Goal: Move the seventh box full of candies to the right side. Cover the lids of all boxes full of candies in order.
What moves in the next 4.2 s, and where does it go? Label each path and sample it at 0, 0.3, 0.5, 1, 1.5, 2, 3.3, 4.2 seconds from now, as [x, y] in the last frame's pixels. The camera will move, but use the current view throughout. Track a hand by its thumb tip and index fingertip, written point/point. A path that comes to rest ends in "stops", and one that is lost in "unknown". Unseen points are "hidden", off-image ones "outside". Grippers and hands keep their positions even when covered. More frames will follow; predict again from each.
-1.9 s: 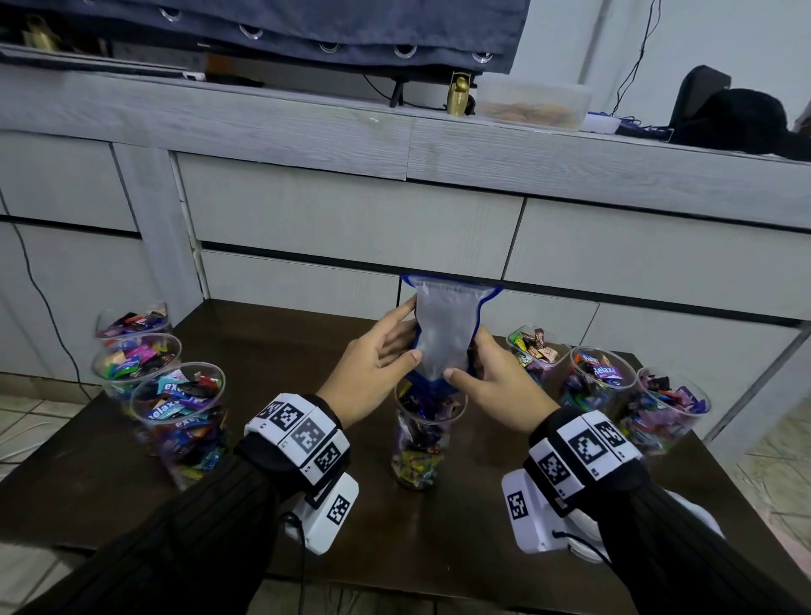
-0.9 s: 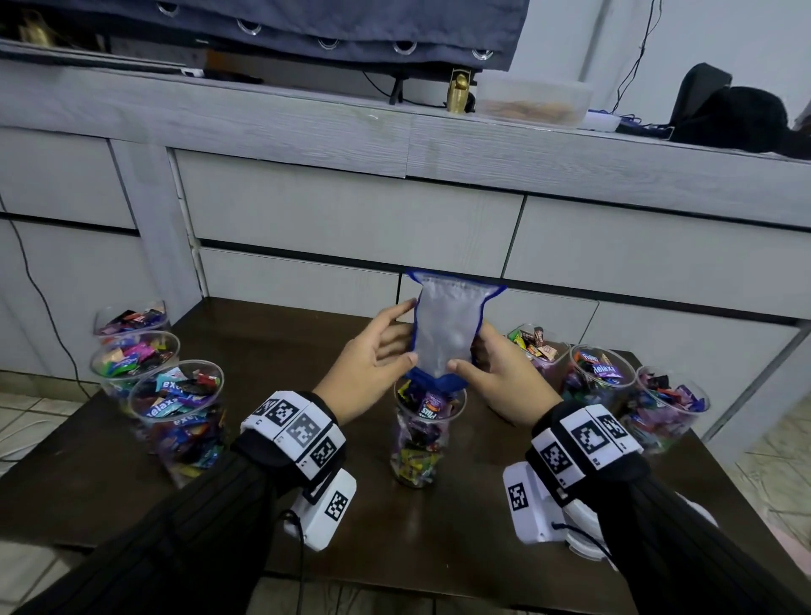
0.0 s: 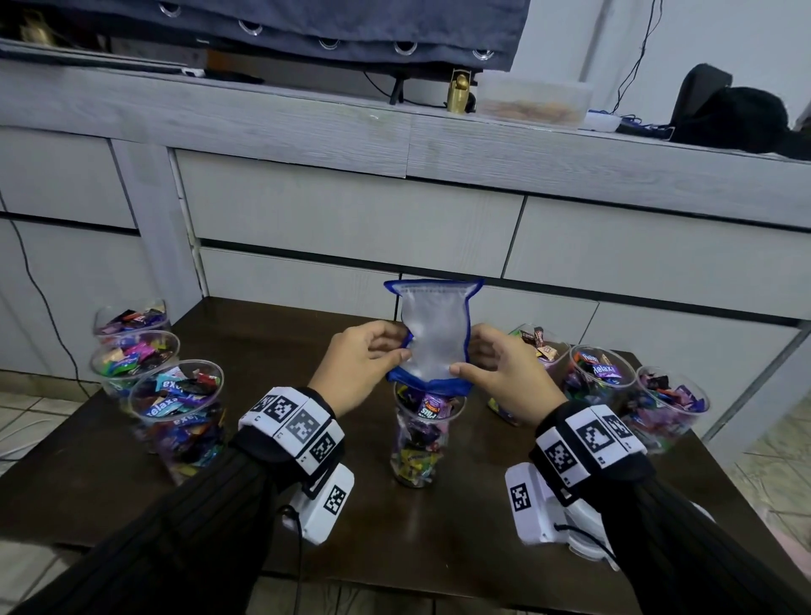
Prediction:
clear zip bag with blue edges: [435, 335] [428, 311] [424, 343] [431, 321] [333, 250] outside hidden hidden
left hand: [406, 354]/[408, 335] [400, 334]/[403, 317] [414, 365]/[421, 344] [390, 333]/[393, 331] [289, 275]/[290, 274] outside [192, 386]/[199, 368] [422, 392]/[423, 365]
right hand: [448, 367]/[450, 339] [449, 342]/[448, 317] [438, 372]/[438, 345] [455, 349]/[456, 329] [396, 325]/[394, 320] [310, 448]/[321, 422] [306, 360]/[311, 350] [569, 447]/[608, 465]

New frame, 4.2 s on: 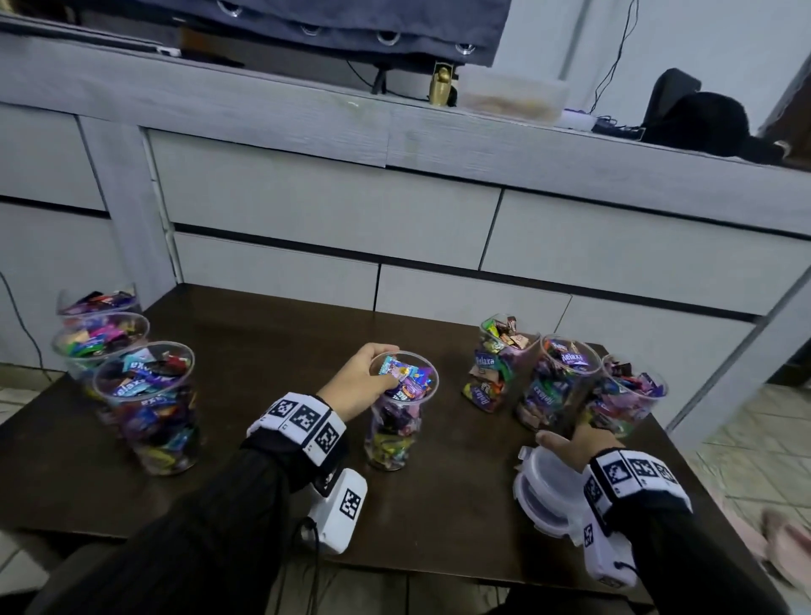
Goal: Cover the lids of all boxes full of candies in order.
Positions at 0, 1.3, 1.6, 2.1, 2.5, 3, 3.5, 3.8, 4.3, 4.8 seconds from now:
round clear candy container: [398, 416] [388, 439] [388, 441] [388, 442] [388, 442] [390, 439] [392, 438] [394, 428] stops
round clear snap lid: [554, 476] [394, 372] [392, 373] [397, 376] [399, 375] [401, 375] [404, 372] [404, 367] [405, 364] [406, 373]
left hand: [396, 377]/[398, 351] [410, 424]/[395, 348] [403, 424]/[369, 337] [402, 422]/[390, 341] [401, 419]/[386, 343] [406, 429]/[399, 351] [415, 425]/[398, 353] [421, 419]/[393, 347] [417, 414]/[390, 347] [404, 433]/[396, 350]
right hand: [537, 431]/[574, 449] [386, 396]/[389, 346] [388, 391]/[389, 349] [382, 416]/[390, 352] [382, 409]/[389, 353] [391, 413]/[410, 347] [400, 409]/[430, 371] [401, 399]/[433, 387] [403, 396]/[423, 359] [403, 423]/[393, 346]

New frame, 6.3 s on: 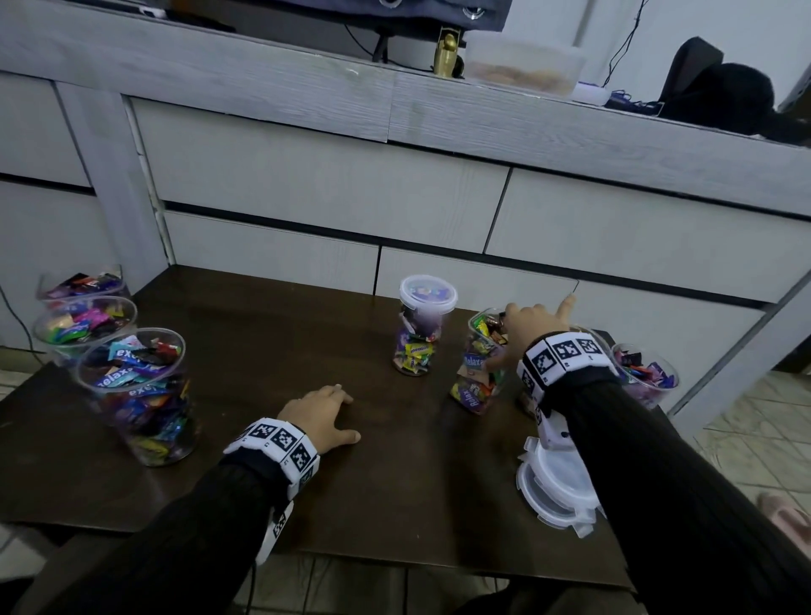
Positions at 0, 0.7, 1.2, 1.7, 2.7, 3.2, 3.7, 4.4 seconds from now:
square clear candy container: [482, 361] [387, 422] [389, 424] [390, 424] [383, 439] [385, 441] [383, 440] [399, 434]
square clear snap lid: [653, 499] [653, 499] [653, 499] [638, 497] [398, 386] [392, 388] [392, 383] [406, 376]
left hand: [361, 432]/[352, 393] [395, 453]/[397, 366] [393, 448]/[392, 363] [393, 448]/[391, 363] [392, 447]/[398, 385] [395, 444]/[399, 388] [398, 447]/[399, 392] [425, 434]/[385, 369]
right hand: [479, 364]/[513, 323] [397, 441]/[398, 344] [604, 462]/[611, 436] [635, 514]/[647, 454] [408, 420]/[382, 351] [392, 407]/[375, 359] [386, 415]/[374, 355] [430, 375]/[439, 368]

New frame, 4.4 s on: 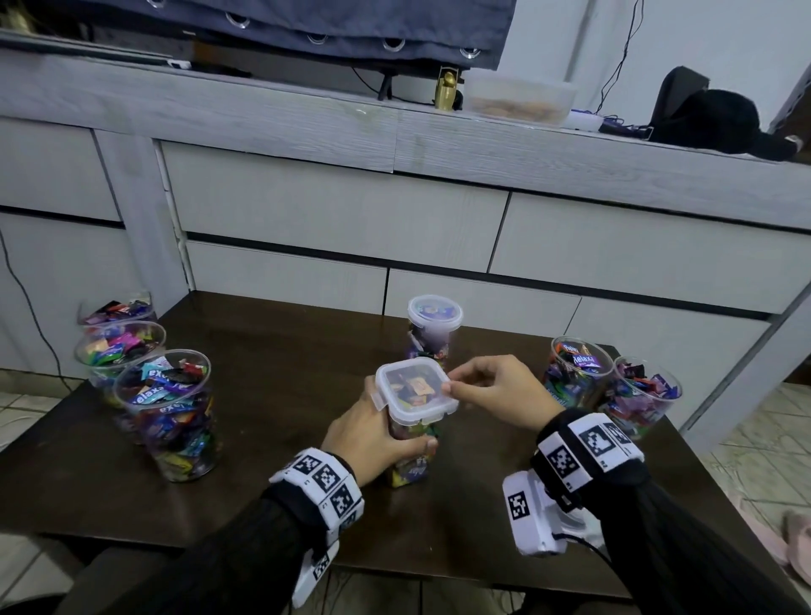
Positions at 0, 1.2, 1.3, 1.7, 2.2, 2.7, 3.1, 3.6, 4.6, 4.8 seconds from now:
square clear candy container: [411, 446] [401, 446] [408, 448] [402, 456] [435, 461] [486, 371] [501, 364] stops
square clear snap lid: [416, 389] [410, 390] [415, 394] [407, 399] [436, 395] [502, 324] stops
round clear candy container: [575, 372] [575, 372] [575, 372] [575, 372] [575, 372] [575, 372] [575, 372] [549, 393] [426, 453] [428, 455]
left hand: [435, 446]/[396, 385] [412, 453]/[401, 382] [408, 454]/[389, 390] [429, 472]/[419, 395] [412, 479]/[404, 399] [382, 461]/[362, 415] [383, 461]/[363, 414] [384, 462]/[362, 414] [423, 475]/[423, 388] [431, 471]/[429, 389]
right hand: [438, 389]/[447, 382] [407, 428]/[400, 356] [424, 427]/[407, 360] [391, 427]/[399, 375] [459, 418]/[438, 374] [504, 355]/[494, 316] [503, 359]/[537, 299] [544, 387]/[577, 346] [423, 442]/[431, 344] [500, 451]/[514, 383]

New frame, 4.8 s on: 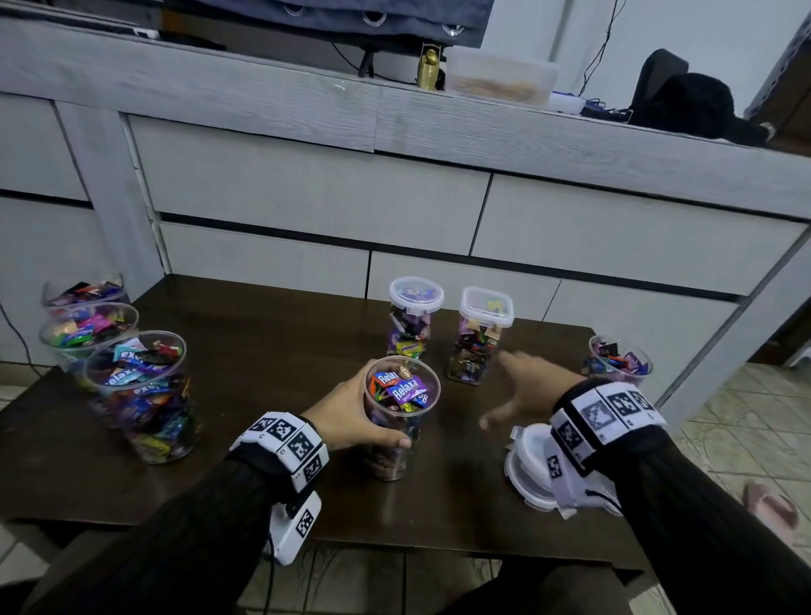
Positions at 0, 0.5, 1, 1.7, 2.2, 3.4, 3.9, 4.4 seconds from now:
round clear candy container: [397, 418] [399, 418] [385, 430] [383, 432] [394, 420] [403, 405] [412, 407] [432, 366]
round clear snap lid: [540, 455] [537, 425] [393, 373] [397, 383] [406, 374] [421, 375] [422, 372] [441, 331]
left hand: [411, 446]/[409, 368] [409, 446]/[408, 369] [407, 443]/[407, 396] [394, 455]/[403, 377] [404, 435]/[401, 356] [409, 436]/[394, 374] [432, 436]/[418, 353] [380, 450]/[371, 404]
right hand: [478, 427]/[494, 362] [509, 446]/[527, 389] [387, 418]/[366, 344] [386, 430]/[384, 340] [385, 409]/[398, 371] [451, 393]/[414, 386] [409, 409]/[399, 360] [450, 384]/[427, 324]

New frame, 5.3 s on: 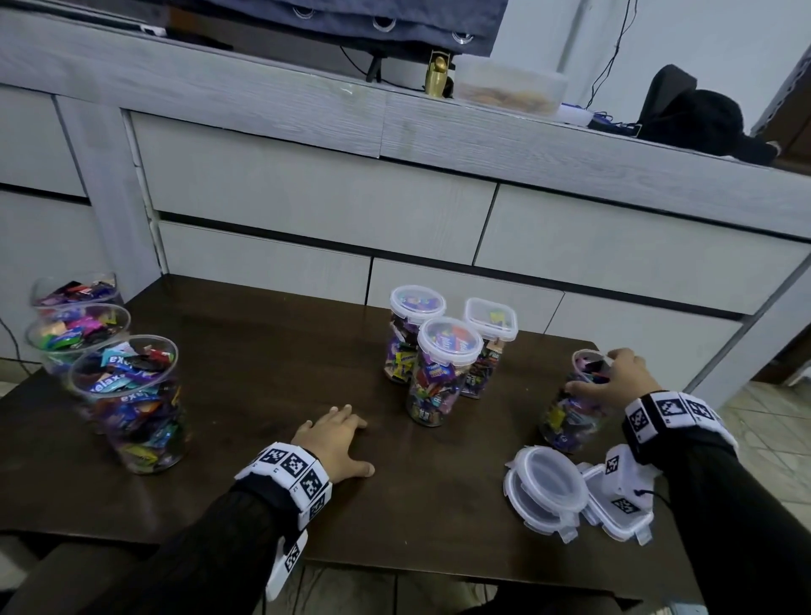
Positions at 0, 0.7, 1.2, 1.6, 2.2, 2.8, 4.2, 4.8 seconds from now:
round clear candy container: [578, 403] [418, 432] [383, 435] [382, 439] [374, 455] [377, 455] [390, 453] [394, 451]
round clear snap lid: [551, 479] [551, 479] [551, 479] [542, 485] [380, 399] [383, 404] [401, 403] [404, 406]
left hand: [373, 467]/[365, 418] [411, 485]/[410, 404] [395, 471]/[385, 399] [396, 475]/[385, 401] [393, 472]/[382, 404] [382, 471]/[376, 381] [397, 472]/[394, 383] [411, 474]/[405, 394]
right hand: [564, 389]/[607, 361] [403, 450]/[410, 371] [458, 434]/[471, 385] [519, 498]/[538, 438] [359, 434]/[359, 356] [368, 390]/[375, 376] [410, 448]/[412, 395] [387, 460]/[385, 378]

